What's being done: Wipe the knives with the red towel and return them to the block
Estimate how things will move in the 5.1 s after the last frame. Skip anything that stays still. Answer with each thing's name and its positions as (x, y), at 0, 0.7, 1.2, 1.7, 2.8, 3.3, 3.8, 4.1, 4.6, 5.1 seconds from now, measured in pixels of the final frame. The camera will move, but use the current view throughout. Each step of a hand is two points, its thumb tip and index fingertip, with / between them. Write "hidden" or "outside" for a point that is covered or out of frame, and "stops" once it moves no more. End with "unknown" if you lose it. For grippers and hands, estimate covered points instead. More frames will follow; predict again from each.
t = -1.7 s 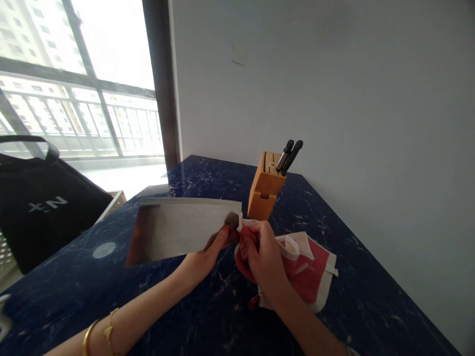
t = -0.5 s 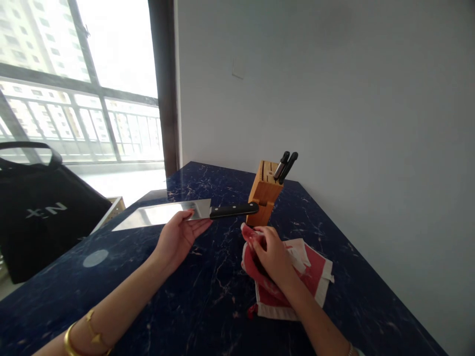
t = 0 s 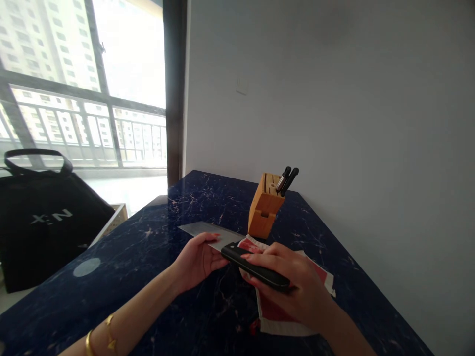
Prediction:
steel cleaver with black handle: (226, 247) (322, 132) (295, 137) (274, 152) (270, 167) stops
red towel with cream border: (293, 282) (293, 282) (293, 282) (293, 282) (293, 282) (294, 273) (307, 267) (311, 264) (315, 263) (317, 266)
left hand: (218, 233)/(228, 240) (230, 255)/(222, 268) (232, 257)/(222, 268) (232, 258)/(223, 270) (233, 263)/(223, 275) (233, 263)/(222, 275) (233, 262)/(229, 270) (235, 267)/(238, 267) (236, 270)/(242, 267) (235, 266)/(241, 261)
right hand: (259, 281)/(247, 257) (377, 60)/(365, 72) (320, 78)/(321, 89) (279, 121)/(287, 122) (263, 347)/(254, 333) (278, 295)/(259, 258) unknown

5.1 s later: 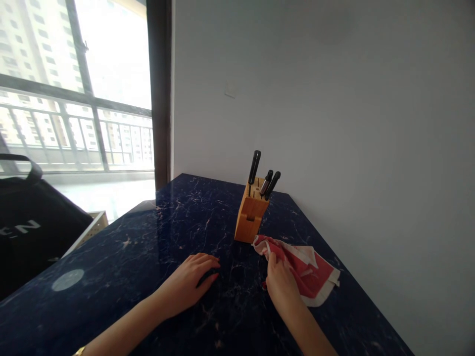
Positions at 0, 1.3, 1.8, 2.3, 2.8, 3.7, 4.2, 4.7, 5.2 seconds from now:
red towel with cream border: (301, 269) (263, 287) (263, 287) (263, 287) (265, 284) (266, 259) (264, 272) stops
wooden knife block: (252, 212) (249, 207) (252, 201) (256, 206) stops
left hand: (216, 274)/(224, 268) (206, 264)/(218, 261) (211, 269)/(222, 263) (211, 265)/(220, 261) (244, 237)/(242, 236) (233, 212)/(233, 209) (230, 228)/(231, 224) (232, 231)/(232, 227) unknown
right hand: (279, 269)/(270, 254) (240, 217)/(269, 204) (245, 209)/(269, 203) (275, 235)/(274, 224) (285, 276)/(285, 273) (296, 210)/(290, 210) (294, 243)/(288, 244) (291, 259)/(286, 258) (297, 250)/(294, 251)

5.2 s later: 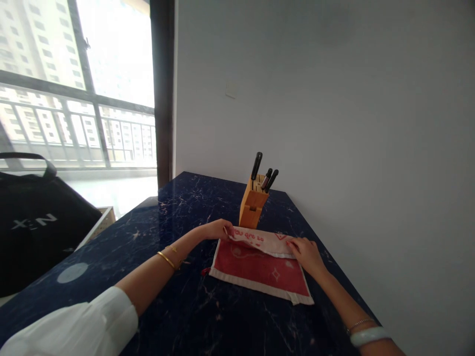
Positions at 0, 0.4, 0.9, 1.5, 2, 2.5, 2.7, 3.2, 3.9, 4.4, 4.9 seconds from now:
red towel with cream border: (259, 261) (260, 261) (258, 261) (261, 284) (261, 283) (257, 277) (257, 277) (257, 274) (256, 269) (258, 255) (262, 254)
right hand: (290, 243)/(288, 244) (297, 242)/(300, 243) (292, 269)/(294, 271) (298, 251)/(302, 257) (296, 250)/(298, 257) (294, 250)/(296, 259) (292, 252)/(295, 259) (298, 253)/(299, 252) (309, 311)/(303, 311) (299, 250)/(299, 250) unknown

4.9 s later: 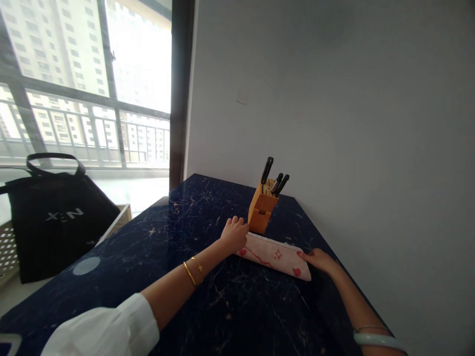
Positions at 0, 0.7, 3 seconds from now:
red towel with cream border: (271, 256) (266, 248) (281, 251)
wooden knife block: (262, 208) (262, 208) (282, 209)
left hand: (244, 235)/(246, 232) (245, 237)/(243, 230) (277, 226)/(273, 220)

